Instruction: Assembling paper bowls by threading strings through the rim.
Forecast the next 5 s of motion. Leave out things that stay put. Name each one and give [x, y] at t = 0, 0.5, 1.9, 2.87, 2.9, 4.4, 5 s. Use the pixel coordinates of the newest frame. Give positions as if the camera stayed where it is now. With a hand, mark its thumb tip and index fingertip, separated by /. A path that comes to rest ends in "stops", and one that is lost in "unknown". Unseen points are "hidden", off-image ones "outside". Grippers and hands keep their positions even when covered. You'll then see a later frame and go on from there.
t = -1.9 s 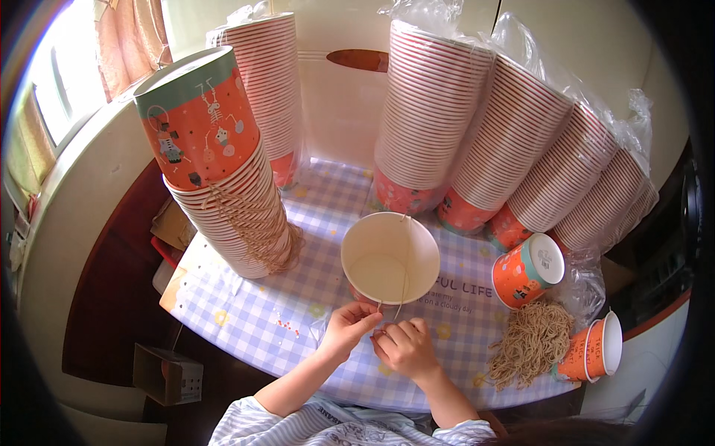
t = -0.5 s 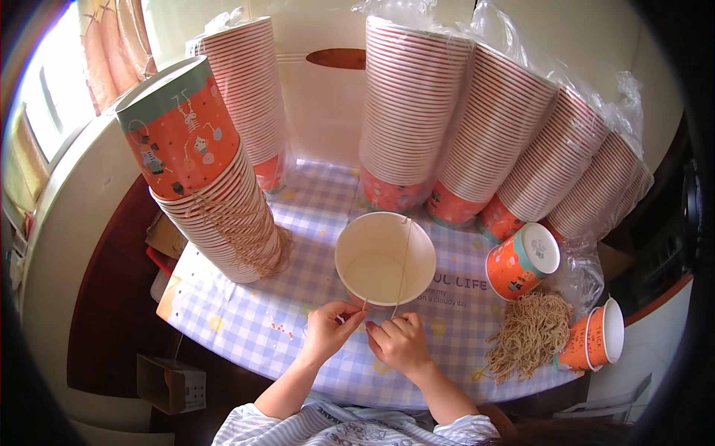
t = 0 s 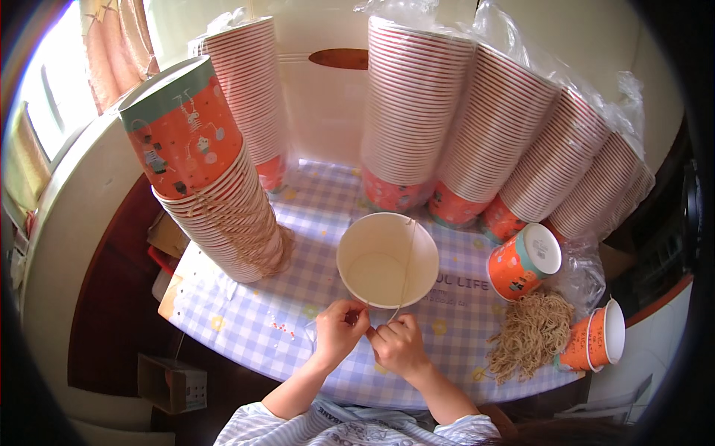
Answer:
orange paper bowl: [388, 261] [396, 264] [337, 344] [174, 99] [175, 100] [181, 121] [181, 121]
orange paper bowl: [523, 262] [523, 262] [523, 262] [523, 262] [523, 262] [523, 262] [476, 254]
piece of twine: [404, 281] [409, 282] [344, 281] hidden hidden hidden hidden
left hand: [364, 309]/[361, 309] [361, 301]/[358, 300] [264, 275]/[273, 270] [148, 138]/[161, 131] [147, 138]/[161, 129] [209, 248]/[186, 230] [386, 271]/[383, 246]
right hand: [375, 335]/[371, 333] [375, 340]/[370, 334] [415, 272]/[409, 267] [219, 107]/[237, 64] [221, 109]/[239, 67] [450, 240]/[458, 217] [503, 257]/[507, 254]

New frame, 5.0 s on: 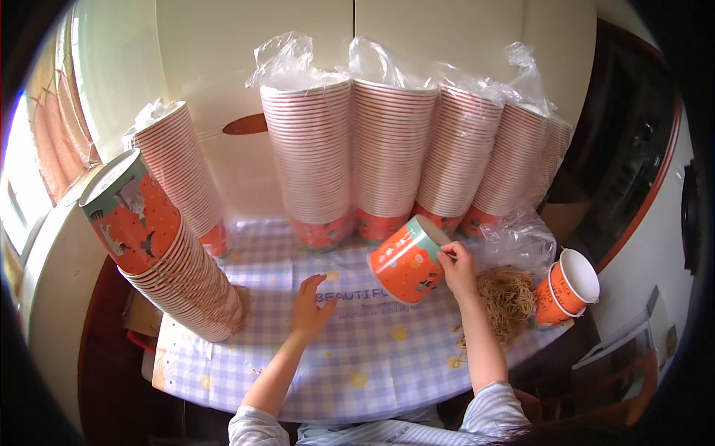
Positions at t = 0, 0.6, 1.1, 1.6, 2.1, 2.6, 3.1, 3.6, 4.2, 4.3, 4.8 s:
orange paper bowl: [410, 260] [351, 273] [370, 276] [381, 274] [375, 273] stops
left hand: [334, 299]/[325, 279] [329, 295]/[335, 297] [347, 307]/[335, 287] [355, 320]/[352, 305] [350, 313]/[348, 299] [347, 310]/[341, 296] [348, 314]/[344, 298] [343, 310]/[335, 294] [318, 316]/[307, 309] [310, 344]/[300, 350] [268, 425]/[244, 437]
right hand: [436, 254]/[439, 250] [390, 300]/[396, 274] [399, 299]/[405, 279] [405, 294]/[410, 278] [406, 290]/[421, 273] [411, 296]/[429, 279] [350, 302]/[351, 297] [378, 329]/[378, 326] [468, 300]/[467, 297] [468, 296]/[468, 294] [460, 294]/[459, 292]

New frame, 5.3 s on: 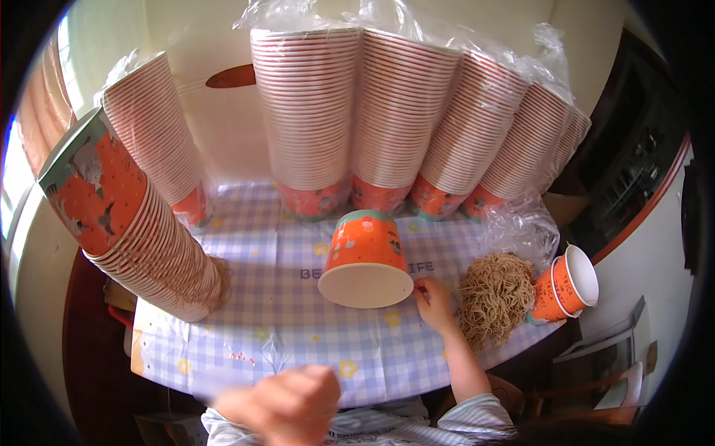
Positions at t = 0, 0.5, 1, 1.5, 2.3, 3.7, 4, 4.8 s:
orange paper bowl: [365, 260] [355, 257] [355, 257] [358, 256] [363, 256] [320, 259] [316, 258] [311, 258]
left hand: [311, 428]/[302, 429] [389, 307]/[386, 286] [383, 308]/[379, 294] [384, 308]/[380, 292] [385, 312]/[387, 300] [333, 300]/[331, 294] [334, 298]/[331, 292] [329, 291]/[329, 285]
right hand: [414, 289]/[414, 287] [410, 289]/[410, 288] [396, 299]/[406, 290] [391, 303]/[398, 297] [394, 301]/[399, 294] [378, 305]/[377, 292] [478, 261]/[482, 255] [344, 299]/[350, 288]

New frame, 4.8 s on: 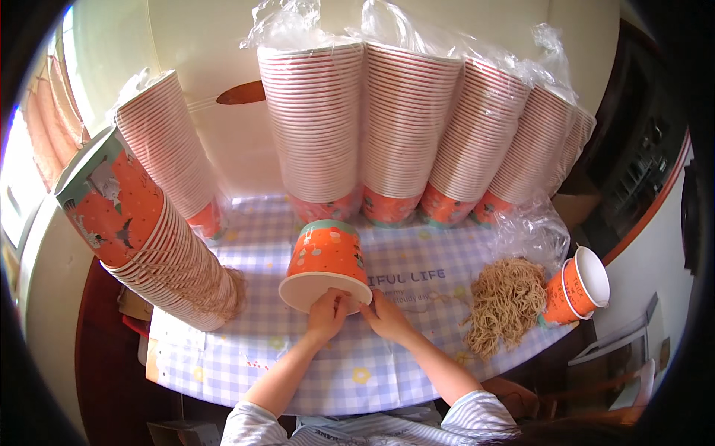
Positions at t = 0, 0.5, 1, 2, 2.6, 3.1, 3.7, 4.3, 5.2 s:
orange paper bowl: [326, 268] [319, 285] stops
piece of twine: [419, 299] [367, 285] [368, 284] [379, 291] [375, 289] [371, 283] [370, 284] [367, 284] [374, 285]
left hand: [344, 300]/[344, 294] [358, 290]/[356, 285] [363, 287]/[360, 285] [373, 297]/[375, 290] [370, 296]/[366, 292] [370, 296]/[366, 289] [367, 294]/[361, 287] [358, 278]/[356, 270] [370, 291]/[371, 287]
right hand: [359, 307]/[364, 296] [369, 281]/[374, 290] [366, 285]/[370, 295] [391, 291]/[383, 289] [381, 295]/[372, 282] [380, 290]/[375, 284] [382, 290]/[381, 284] [386, 288]/[380, 281] [389, 289]/[383, 284]

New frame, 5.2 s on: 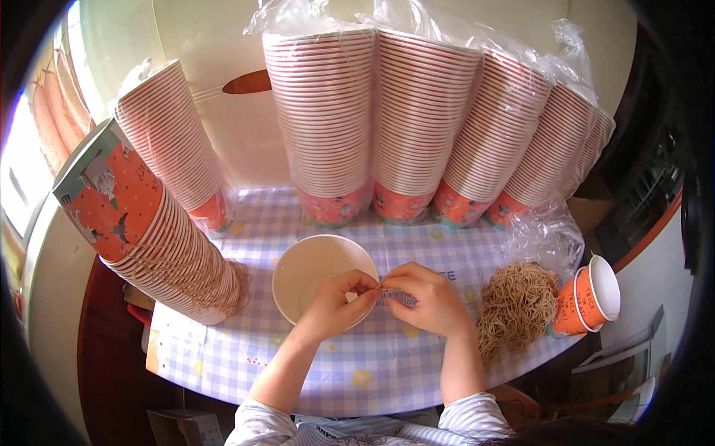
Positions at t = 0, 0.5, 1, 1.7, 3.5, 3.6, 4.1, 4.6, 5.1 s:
left hand: [376, 293]/[377, 289] [365, 289]/[363, 285] [366, 292]/[359, 284] [363, 299]/[365, 293] [367, 294]/[365, 275] [368, 294]/[365, 275] [370, 293]/[363, 276] [373, 301]/[371, 295] [364, 291]/[361, 289]
right hand: [396, 292]/[389, 287] [383, 311]/[381, 304] [367, 299]/[377, 281] [374, 287]/[386, 269] [375, 288]/[381, 278] [376, 288]/[380, 279] [376, 294]/[374, 287] [380, 286]/[381, 283] [380, 293]/[378, 289]

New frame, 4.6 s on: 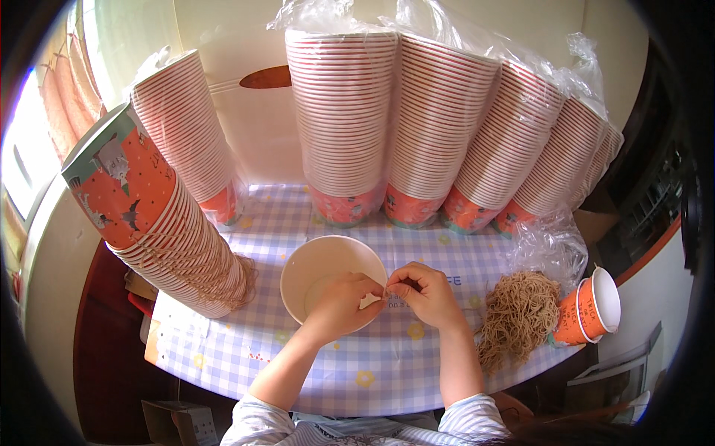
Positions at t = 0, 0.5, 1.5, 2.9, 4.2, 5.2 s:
orange paper bowl: [333, 283] [332, 282] [330, 281] [323, 272] [322, 275] [350, 257]
piece of twine: [384, 293] [381, 292] [387, 291] [380, 288] [377, 300] [347, 316]
left hand: [382, 301]/[380, 295] [374, 290]/[371, 289] [382, 296]/[380, 294] [363, 281]/[361, 277] [361, 307]/[359, 291] [353, 332]/[351, 330]
right hand: [391, 287]/[391, 284] [390, 293]/[388, 289] [395, 292]/[392, 290] [395, 298]/[396, 288] [392, 307]/[393, 306] [355, 346]/[351, 342]

